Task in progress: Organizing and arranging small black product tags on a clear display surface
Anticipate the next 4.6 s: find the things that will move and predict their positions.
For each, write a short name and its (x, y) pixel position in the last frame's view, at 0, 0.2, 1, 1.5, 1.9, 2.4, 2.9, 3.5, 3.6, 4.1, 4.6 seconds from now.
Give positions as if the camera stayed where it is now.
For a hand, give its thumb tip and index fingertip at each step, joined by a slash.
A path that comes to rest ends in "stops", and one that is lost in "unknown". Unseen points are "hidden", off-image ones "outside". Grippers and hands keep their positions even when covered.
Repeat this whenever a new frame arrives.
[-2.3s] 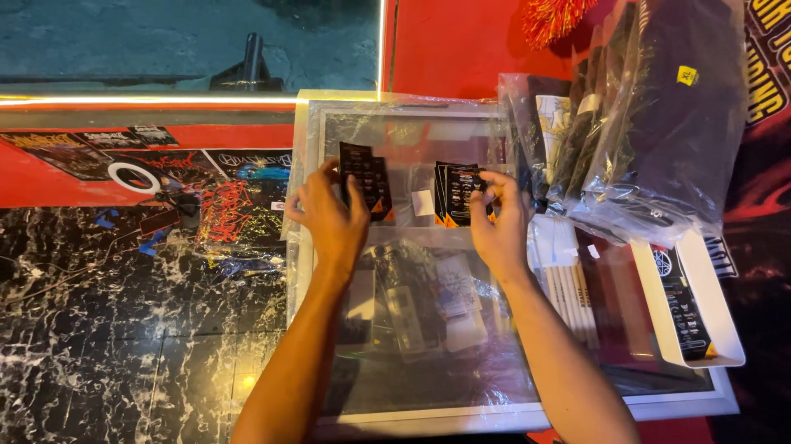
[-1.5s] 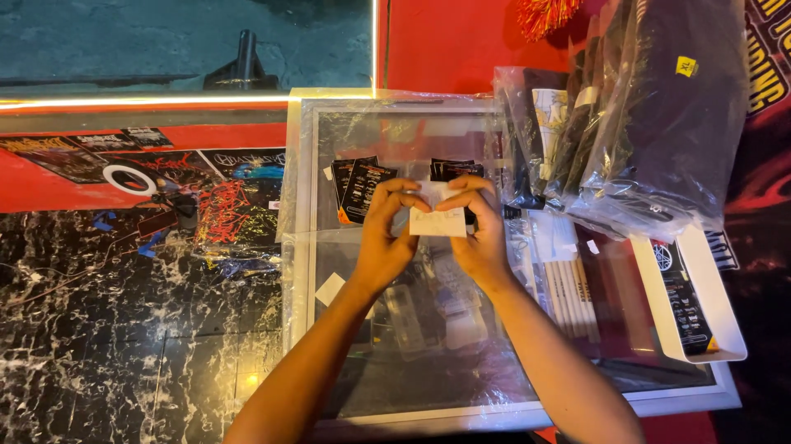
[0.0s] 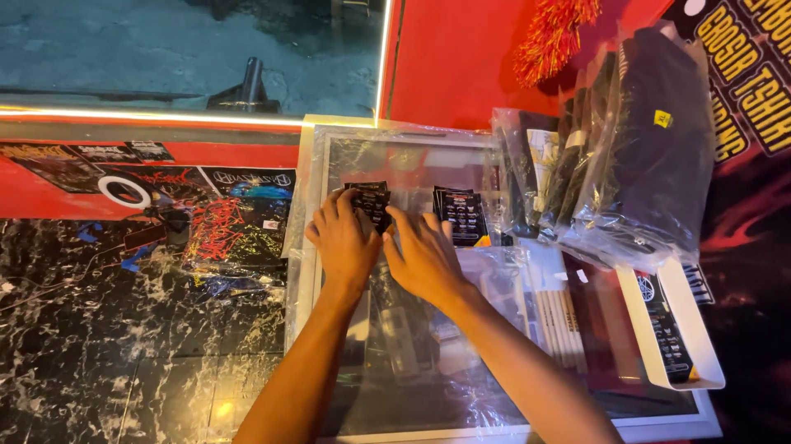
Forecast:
black product tag: (370, 207) (370, 207) (370, 207) (370, 207) (370, 207) (372, 204) (365, 193) (356, 194) (356, 193) (356, 188) (377, 198)
left hand: (362, 217)/(353, 194) (361, 219)/(353, 193) (362, 221)/(359, 191) (363, 217)/(352, 185) (366, 217)/(354, 186) (368, 213)/(366, 183) (358, 203)/(343, 172) (352, 203)/(332, 172) (350, 204)/(328, 173) (348, 192)/(341, 189) (364, 198)/(361, 195)
right hand: (386, 238)/(387, 209) (386, 239)/(382, 207) (386, 250)/(385, 215) (395, 247)/(388, 212) (394, 247)/(387, 211) (396, 245)/(390, 204) (398, 238)/(398, 199) (393, 240)/(392, 206) (392, 240)/(390, 207) (391, 247)/(386, 213) (400, 232)/(407, 201)

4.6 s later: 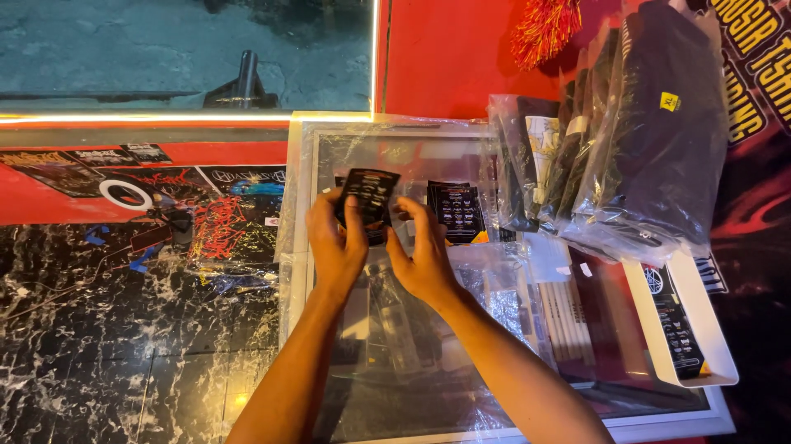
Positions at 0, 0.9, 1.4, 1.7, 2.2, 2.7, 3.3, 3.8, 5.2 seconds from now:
black product tag: (366, 199) (396, 205) (399, 207) (398, 207) (406, 205) (427, 225) (457, 218) (463, 221) (463, 221)
black product tag: hidden (357, 200) (357, 200) (357, 200) (357, 200) (357, 200) (357, 200) (346, 216) (438, 234)
left hand: (350, 200)/(347, 197) (380, 208)/(379, 198) (374, 211)/(381, 201) (375, 212)/(382, 201) (387, 215)/(387, 206) (413, 234)/(407, 219) (367, 212)/(334, 194) (349, 211)/(320, 186) (413, 244)/(422, 253)
right hand: (392, 233)/(397, 200) (412, 214)/(410, 213) (414, 211)/(413, 212) (414, 212)/(412, 213) (423, 210)/(424, 194) (448, 224)/(452, 207) (469, 220)/(475, 199) (465, 221)/(465, 204) (449, 233)/(435, 243)

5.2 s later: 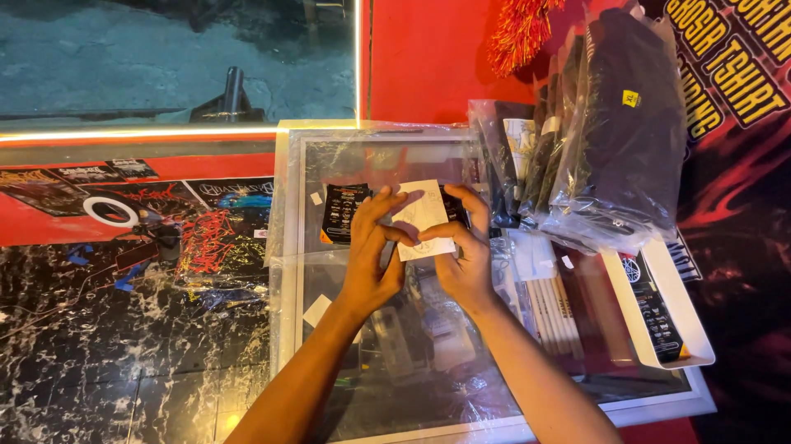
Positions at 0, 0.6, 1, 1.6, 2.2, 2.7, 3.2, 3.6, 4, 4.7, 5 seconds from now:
black product tag: (423, 220) (453, 209) (442, 206) (442, 206) hidden hidden hidden hidden hidden hidden hidden
black product tag: (345, 211) (345, 211) (343, 207) (407, 214) (418, 205) (436, 212) (443, 204) (443, 204) (443, 204) hidden hidden
black product tag: hidden hidden hidden (346, 209) (346, 209) (346, 209) (341, 204) (388, 214) (429, 232) (439, 209) (442, 198)
black product tag: hidden hidden hidden hidden hidden hidden hidden (349, 204) (349, 204) (349, 204) (332, 202)
left hand: (401, 237)/(410, 246) (350, 211)/(333, 194) (342, 218)/(315, 191) (408, 226)/(411, 211) (398, 219)/(394, 202) (344, 220)/(321, 195) (333, 211)/(315, 196) (386, 219)/(381, 209) (409, 233)/(411, 231) (354, 223)/(322, 196) (338, 216)/(304, 184)
right hand: (436, 226)/(422, 235) (459, 205)/(475, 179) (450, 210)/(462, 192) (409, 227)/(415, 226) (427, 221)/(436, 198) (447, 219)/(454, 196) (446, 217)/(446, 197) (412, 235)/(413, 220) (427, 232)/(433, 231) (451, 220)/(465, 190) (452, 216)/(458, 192)

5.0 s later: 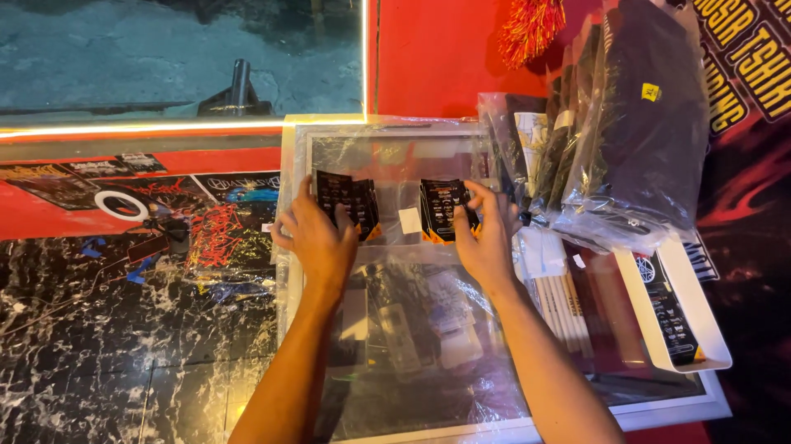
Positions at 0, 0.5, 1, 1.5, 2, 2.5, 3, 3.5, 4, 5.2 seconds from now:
black product tag: (336, 200) (381, 201) (424, 228) (444, 206) (446, 201) (446, 201) hidden hidden hidden hidden
black product tag: hidden (344, 197) (344, 197) (344, 197) (331, 189) (415, 210) (432, 198) (447, 208) (447, 202) hidden
black product tag: hidden hidden hidden hidden (357, 199) (357, 199) (357, 199) (334, 200) (358, 194) (448, 208)
left hand: (343, 213)/(308, 180) (377, 214)/(374, 202) (422, 233)/(420, 226) (347, 208)/(321, 187) (336, 204)/(315, 183) (409, 226)/(408, 219) (383, 206)/(382, 195) (342, 212)/(307, 184) (348, 207)/(342, 204) (347, 219)/(323, 190)
right hand: (459, 213)/(466, 188) (421, 231)/(421, 212) (432, 225)/(428, 227) (451, 222)/(459, 194) (445, 216)/(448, 191) (432, 221)/(433, 218) (448, 214)/(453, 191) (460, 211)/(467, 188) (437, 218)/(433, 204) (459, 214)/(470, 188)

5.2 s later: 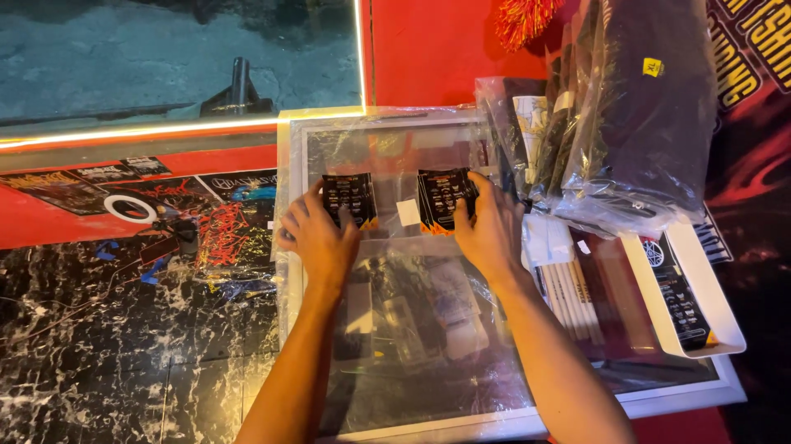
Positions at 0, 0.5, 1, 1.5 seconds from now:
black product tag: (349, 199) (409, 207) (418, 209) (447, 197)
left hand: (347, 213)/(321, 185) (401, 217)/(400, 198) (409, 213)/(408, 202) (349, 211)/(321, 185)
right hand: (459, 205)/(470, 177) (410, 221)/(413, 207) (427, 216)/(430, 206) (461, 200)/(472, 175)

